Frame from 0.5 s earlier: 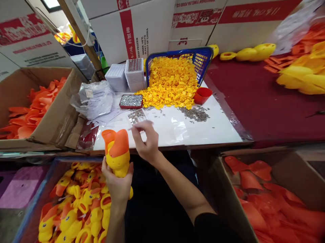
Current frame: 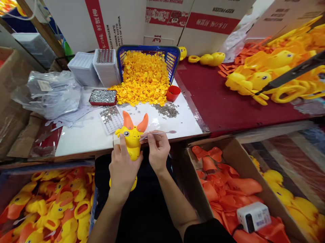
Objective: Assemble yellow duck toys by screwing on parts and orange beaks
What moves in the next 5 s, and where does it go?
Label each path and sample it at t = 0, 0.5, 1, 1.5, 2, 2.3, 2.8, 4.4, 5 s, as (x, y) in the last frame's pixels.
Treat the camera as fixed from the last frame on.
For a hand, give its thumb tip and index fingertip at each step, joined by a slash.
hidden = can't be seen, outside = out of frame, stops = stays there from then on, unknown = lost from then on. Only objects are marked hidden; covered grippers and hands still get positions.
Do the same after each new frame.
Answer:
yellow duck toy with orange beak: (133, 144) (134, 143) (134, 142) (135, 142) (135, 141) (133, 142) (132, 144) (141, 147) (140, 144)
white plastic pull tab: (145, 136) (149, 132) (151, 145) (149, 144) (128, 151) (124, 139) (123, 144) (146, 161) (141, 157)
left hand: (138, 151)/(120, 133) (137, 152)/(125, 135) (139, 152)/(127, 135) (139, 152)/(127, 134) (138, 151)/(128, 135) (136, 153)/(127, 141) (131, 158)/(124, 146) (134, 157)/(136, 155) (126, 150)/(128, 161)
right hand: (149, 133)/(150, 135) (143, 135)/(143, 133) (141, 138)/(138, 139) (143, 137)/(138, 138) (138, 135)/(140, 135) (137, 134)/(144, 133) (136, 134)/(144, 129) (156, 147)/(158, 158) (164, 144)/(165, 157)

